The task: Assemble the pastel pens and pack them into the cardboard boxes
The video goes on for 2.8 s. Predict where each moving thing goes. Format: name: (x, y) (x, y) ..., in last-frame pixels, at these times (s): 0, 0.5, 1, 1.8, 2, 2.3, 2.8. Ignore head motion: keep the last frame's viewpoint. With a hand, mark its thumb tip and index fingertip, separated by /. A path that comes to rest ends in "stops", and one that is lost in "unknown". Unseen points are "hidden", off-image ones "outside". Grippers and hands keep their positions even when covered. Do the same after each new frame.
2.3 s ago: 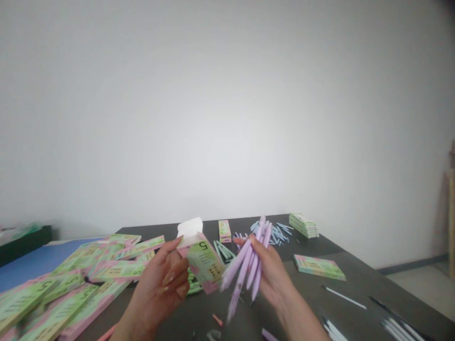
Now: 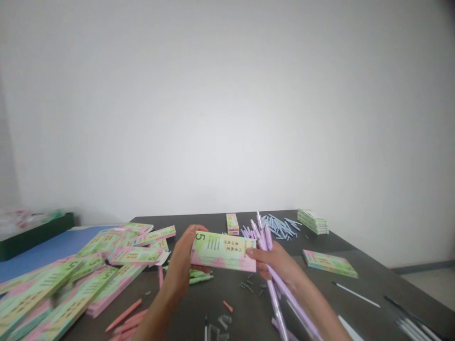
green and pink cardboard pen box: (223, 252) (223, 252) (222, 252) (225, 254) (225, 257) (224, 257) (224, 233)
bunch of purple pens: (274, 277) (274, 277) (273, 276) (275, 276) (268, 275) (268, 273) (248, 251)
left hand: (201, 231)/(207, 232) (200, 234)/(206, 232) (198, 232)/(203, 232) (214, 246)/(208, 225) (218, 275)/(216, 224) (207, 268)/(215, 242) (211, 239)/(199, 217)
right hand: (248, 251)/(252, 257) (248, 253)/(252, 257) (248, 253)/(252, 257) (246, 251)/(254, 258) (242, 254)/(249, 260) (242, 256)/(252, 261) (251, 258)/(243, 247)

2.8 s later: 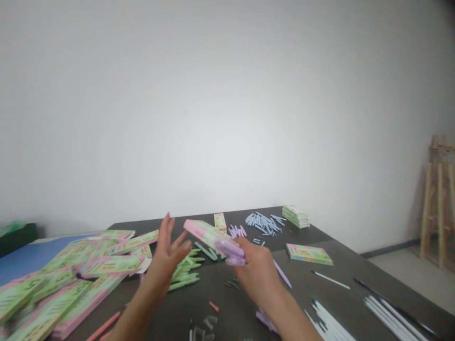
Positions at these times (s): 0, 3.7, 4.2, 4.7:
green and pink cardboard pen box: (208, 236) (188, 262) (171, 264) (188, 260)
bunch of purple pens: (232, 252) (231, 265) (176, 328) (237, 275)
left hand: (193, 244)/(181, 221) (195, 253)/(197, 251) (182, 255)/(183, 245) (193, 252)/(199, 248)
right hand: (235, 259)/(227, 249) (212, 267)/(216, 264) (179, 333)/(175, 297) (217, 262)/(217, 263)

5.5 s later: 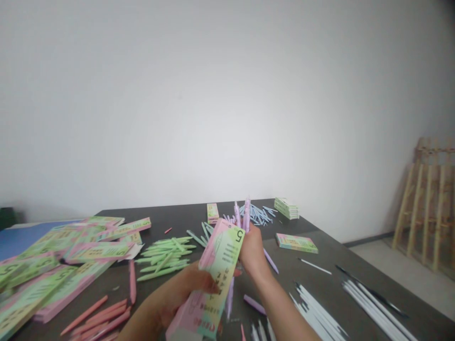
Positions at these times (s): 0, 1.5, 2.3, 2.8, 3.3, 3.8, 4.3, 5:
green and pink cardboard pen box: (211, 281) (152, 243) (169, 247) (180, 248) (181, 245) (181, 245) (162, 243) (170, 245)
bunch of purple pens: (242, 227) (228, 247) (197, 267) (245, 229) (226, 235) (218, 238) (281, 228) (201, 265)
left hand: (218, 292)/(231, 275) (154, 234)/(165, 227) (183, 242)/(192, 234) (184, 238)/(197, 229) (185, 235)/(203, 225) (183, 235)/(197, 232) (166, 234)/(178, 223) (175, 239)/(185, 226)
right hand: (232, 229)/(230, 229) (216, 269)/(215, 281) (198, 285)/(193, 290) (224, 236)/(220, 239) (215, 247)/(208, 246) (212, 255)/(205, 254) (244, 231)/(241, 228) (185, 273)/(187, 285)

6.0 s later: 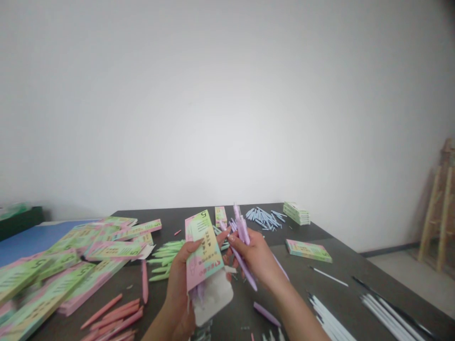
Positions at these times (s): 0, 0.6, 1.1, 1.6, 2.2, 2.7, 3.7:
green and pink cardboard pen box: (203, 250) (208, 254) (180, 247) (185, 243) (196, 248) (202, 251) (179, 245)
bunch of purple pens: (242, 242) (251, 233) (284, 247) (201, 271) (248, 251) (235, 259) hidden
left hand: (208, 242)/(223, 233) (214, 244)/(232, 238) (186, 239)/(194, 229) (193, 242)/(203, 228) (200, 240)/(214, 229) (208, 243)/(231, 235) (182, 237)/(192, 226)
right hand: (228, 236)/(229, 244) (238, 234)/(234, 236) (252, 243)/(257, 249) (207, 278)/(197, 269) (234, 236)/(228, 252) (229, 243)/(224, 258) unknown

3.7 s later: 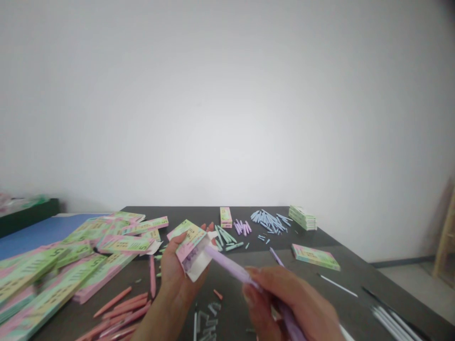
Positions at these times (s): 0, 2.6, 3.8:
green and pink cardboard pen box: (188, 242) (206, 249) (220, 255)
left hand: (192, 234)/(201, 224) (212, 243)/(220, 239) (222, 246)/(229, 248)

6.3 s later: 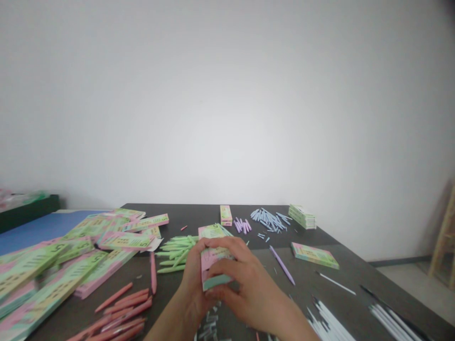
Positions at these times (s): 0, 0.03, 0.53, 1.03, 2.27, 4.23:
green and pink cardboard pen box: (215, 255) (215, 255) (213, 249) (208, 247) (208, 246) (226, 285)
right hand: (216, 290)/(202, 282) (216, 289)/(202, 283) (208, 286)/(202, 269) (215, 273)/(210, 266) (217, 269)/(203, 265) (265, 279)/(234, 259)

